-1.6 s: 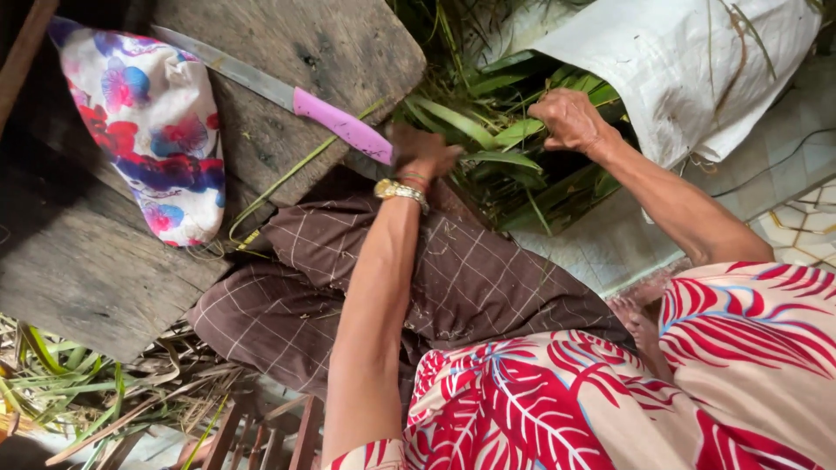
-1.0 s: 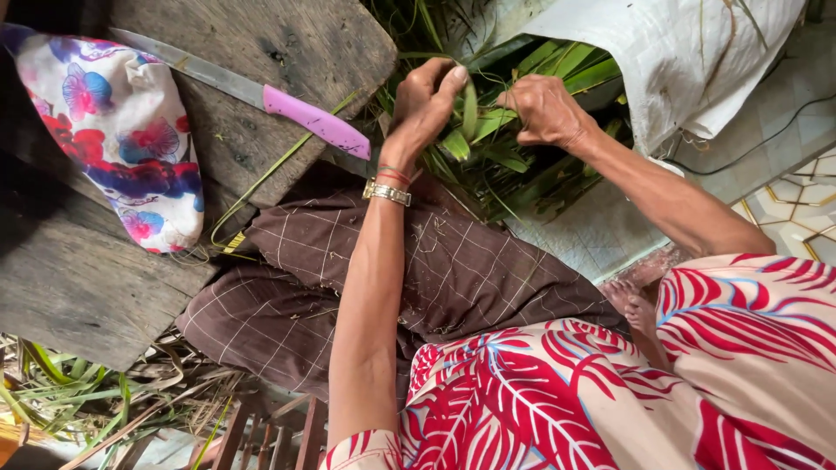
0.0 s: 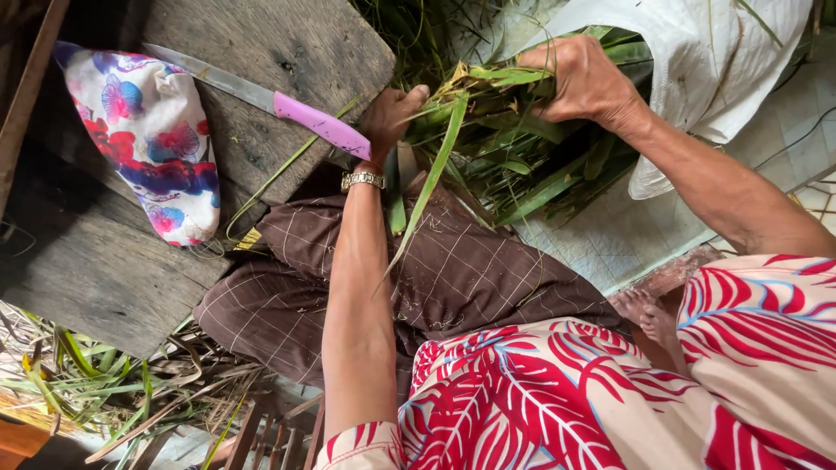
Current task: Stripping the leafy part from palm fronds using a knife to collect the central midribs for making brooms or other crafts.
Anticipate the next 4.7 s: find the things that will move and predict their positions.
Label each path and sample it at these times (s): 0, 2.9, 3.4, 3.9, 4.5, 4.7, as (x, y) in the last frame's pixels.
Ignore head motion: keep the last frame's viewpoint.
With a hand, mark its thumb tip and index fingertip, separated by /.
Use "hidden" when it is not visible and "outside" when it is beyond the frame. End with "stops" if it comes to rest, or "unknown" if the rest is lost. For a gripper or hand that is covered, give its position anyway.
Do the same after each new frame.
bundle of long green palm leaves: (536, 89) (321, 59) (258, 117) (148, 162) (128, 160) (120, 151)
left hand: (427, 85)/(407, 113) (415, 63)/(348, 43) (106, 172)/(108, 178) outside (24, 294)/(22, 258) (6, 306)/(18, 270)

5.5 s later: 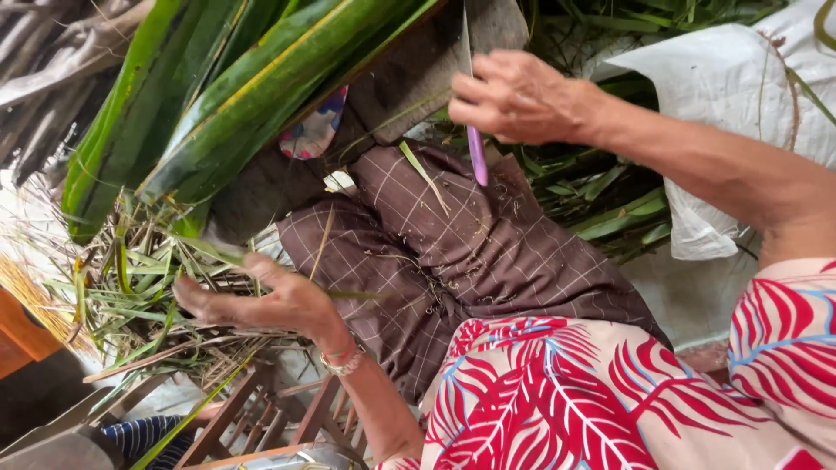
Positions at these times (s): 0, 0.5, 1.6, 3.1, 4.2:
knife with pink handle: (472, 98) (592, 122) (556, 101) (575, 153) (593, 233)
bundle of long green palm leaves: (235, 85) (266, 45) (271, 68) (193, 448) (193, 448)
single palm leaflet with thin yellow midrib: hidden hidden hidden (575, 126) (576, 177)
left hand: (242, 252)/(188, 271) (335, 91)/(268, 26) (322, 130)/(230, 91) (493, 248)/(498, 233) (520, 227)/(520, 221)
right hand: (458, 105)/(472, 106) (590, 137)/(570, 118) (538, 102)/(552, 117) (567, 172)/(580, 149) (584, 234)/(585, 207)

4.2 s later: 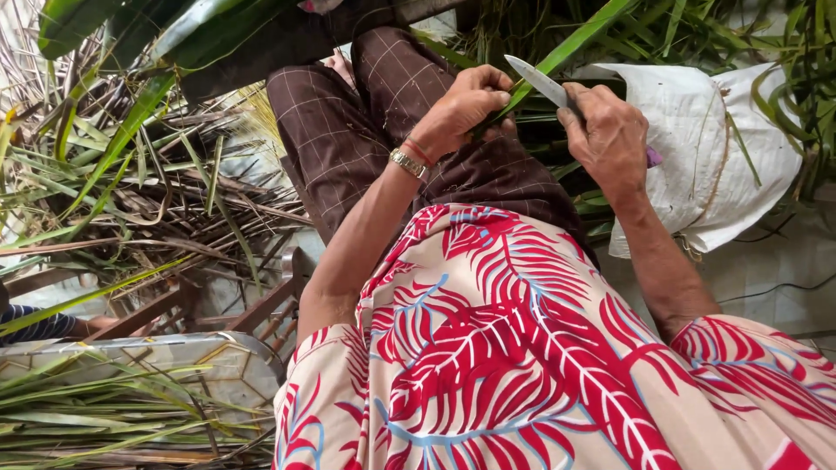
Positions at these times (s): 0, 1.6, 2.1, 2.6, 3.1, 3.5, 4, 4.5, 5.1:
knife with pink handle: (570, 104) (560, 67) (569, 54) (579, 39) (591, 22) (579, 27) (563, 33) (545, 40) (542, 37)
single palm leaflet with thin yellow midrib: (568, 47) (560, 51) (568, 23) outside outside outside outside outside outside
left hand: (508, 97)/(510, 89) (523, 91)/(517, 89) (452, 102)/(447, 107) (426, 61)/(432, 59) (553, 29)/(553, 28) outside (536, 0)/(540, 10) (531, 16)/(532, 34) (514, 32)/(508, 50)
right hand: (561, 109)/(568, 84) (559, 76)/(570, 73) unknown

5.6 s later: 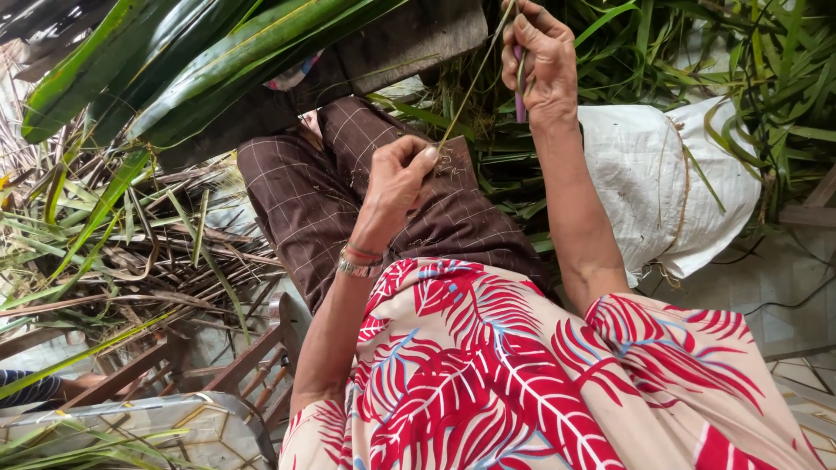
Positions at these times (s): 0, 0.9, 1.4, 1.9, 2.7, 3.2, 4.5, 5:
knife with pink handle: (521, 63) outside hidden hidden (449, 79) (482, 78) (564, 14) outside
single palm leaflet with thin yellow midrib: (491, 47) (449, 86) (431, 99) (348, 30) (481, 17) (477, 25) (460, 93) (433, 104)
left hand: (437, 151)/(435, 165) (325, 246)/(324, 258) (256, 289)/(258, 291) (289, 209)/(291, 214) (441, 82)/(441, 86) (440, 97)/(440, 101) (323, 260)/(320, 258) (249, 290)/(243, 285)
right hand: (513, 18)/(508, 8) outside unknown

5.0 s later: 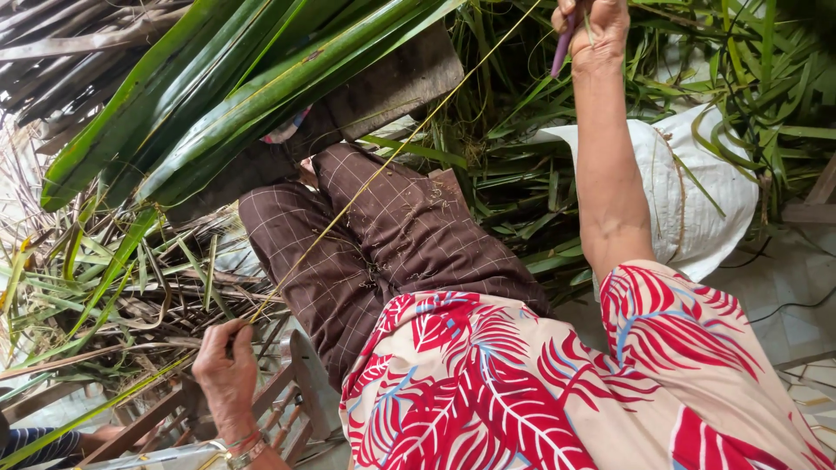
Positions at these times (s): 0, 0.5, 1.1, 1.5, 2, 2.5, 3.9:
knife with pink handle: (570, 26) (509, 70) (414, 138) (433, 129) (421, 148) (458, 99) (486, 92)
single palm leaflet with thin yellow midrib: (411, 138) (298, 125) (443, 64) (445, 82) (435, 93) (448, 76) (453, 103)
left hand: (250, 328)/(245, 324) (235, 316)/(231, 310) (403, 151)/(404, 151) (412, 159)/(410, 165) (413, 146)/(416, 162) (410, 184)/(415, 194) (369, 253)/(369, 255)

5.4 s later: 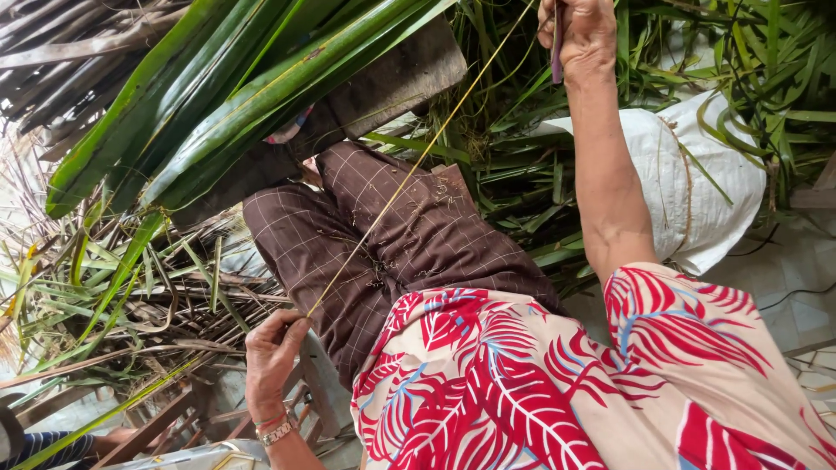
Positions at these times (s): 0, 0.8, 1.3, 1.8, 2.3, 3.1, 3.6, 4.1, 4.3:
knife with pink handle: (558, 26) (507, 87) (454, 120) (512, 84) (548, 39) (581, 74) (402, 177) (401, 179) (399, 185)
single palm leaflet with thin yellow midrib: (431, 144) (474, 66) (453, 117) (449, 133) (404, 167) (106, 266) (246, 288) (303, 256) (332, 260)
left hand: (308, 324)/(308, 321) (422, 186)/(431, 191) (427, 180)/(436, 181) (395, 235)/(397, 237) (341, 267)/(344, 266) outside (233, 296)/(239, 290) (336, 211)/(337, 217) (360, 202)/(358, 213)
right hand: outside (485, 61)/(477, 56) (453, 135)/(448, 124) (495, 45)/(489, 44) outside/(545, 4) (574, 37)/(591, 6) (414, 189)/(401, 171) (408, 190)/(399, 173) (398, 196)/(395, 182)

